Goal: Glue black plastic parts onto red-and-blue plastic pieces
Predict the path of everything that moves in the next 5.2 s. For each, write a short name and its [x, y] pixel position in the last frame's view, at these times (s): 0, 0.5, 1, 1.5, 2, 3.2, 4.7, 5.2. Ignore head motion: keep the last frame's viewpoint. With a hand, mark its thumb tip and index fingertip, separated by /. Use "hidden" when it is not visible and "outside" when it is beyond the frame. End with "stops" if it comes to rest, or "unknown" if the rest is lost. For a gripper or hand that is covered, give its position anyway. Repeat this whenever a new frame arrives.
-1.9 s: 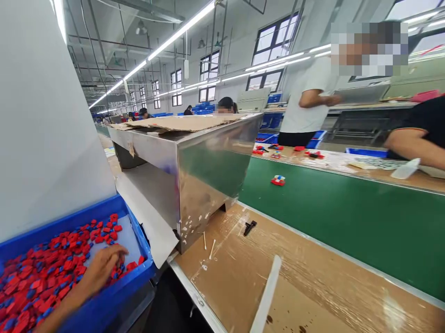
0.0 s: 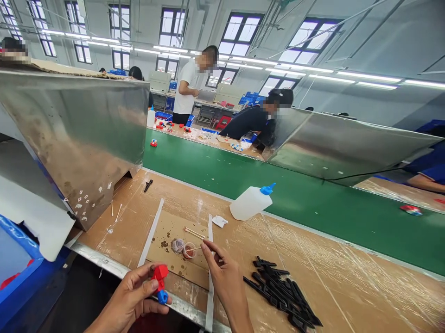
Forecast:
red-and-blue plastic piece: [161, 282] [158, 282] [121, 235] stops
black plastic rod part: hidden hidden [251, 280] [255, 297] [175, 296] [174, 282] stops
glue cotton swab: [197, 248] [196, 251] [199, 249] [199, 249] [199, 249] [206, 253] [206, 267] [196, 275]
left hand: [159, 278]/[163, 265] [157, 278]/[160, 265] [126, 236]/[125, 227] [174, 299]/[177, 295] [175, 283]/[180, 293] [173, 272]/[180, 287] [177, 272]/[185, 286] [177, 272]/[184, 286]
right hand: [204, 245]/[203, 242] [195, 246]/[194, 244] [249, 278]/[244, 273] [273, 313]/[273, 307] [200, 305]/[198, 291] [210, 255]/[213, 254] [210, 269]/[214, 271] [199, 278]/[203, 277]

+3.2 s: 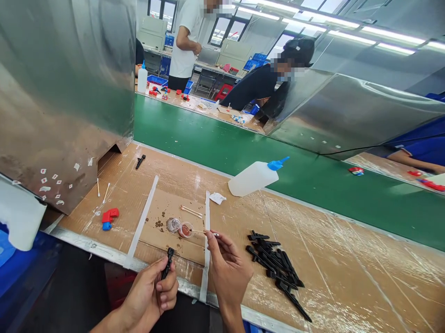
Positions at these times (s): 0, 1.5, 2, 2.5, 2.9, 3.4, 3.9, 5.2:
glue cotton swab: [203, 233] [203, 247] [192, 256] [190, 256] [191, 257] [191, 259] [191, 259] [201, 241]
right hand: [208, 236]/[210, 233] [207, 249]/[211, 250] [195, 259]/[199, 258] [193, 260]/[197, 258] [192, 262]/[197, 258] [193, 263]/[198, 261] [192, 263]/[198, 261] [206, 241]/[208, 242]

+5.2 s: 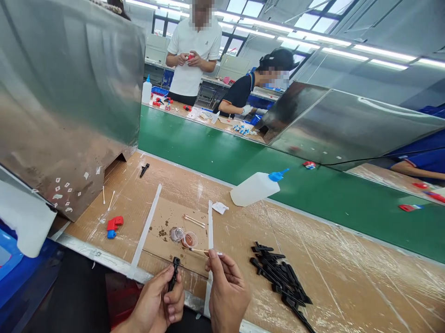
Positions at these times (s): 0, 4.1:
red-and-blue plastic piece: [113, 227] [148, 291]
left hand: [173, 265]/[181, 280] [149, 329]/[158, 261]

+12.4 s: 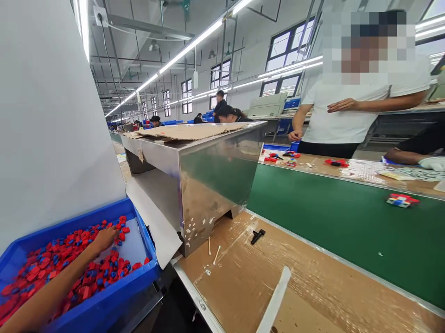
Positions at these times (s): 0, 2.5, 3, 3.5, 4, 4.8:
red-and-blue plastic piece: hidden outside [226, 293] stops

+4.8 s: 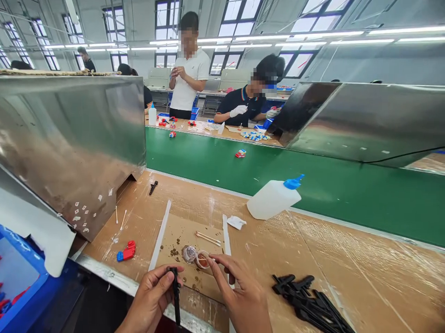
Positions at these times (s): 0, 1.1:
black plastic rod part: [176, 294] [183, 323]
left hand: [174, 272]/[179, 266] [182, 320]/[190, 308]
right hand: [212, 264]/[209, 258] [219, 269]/[219, 260]

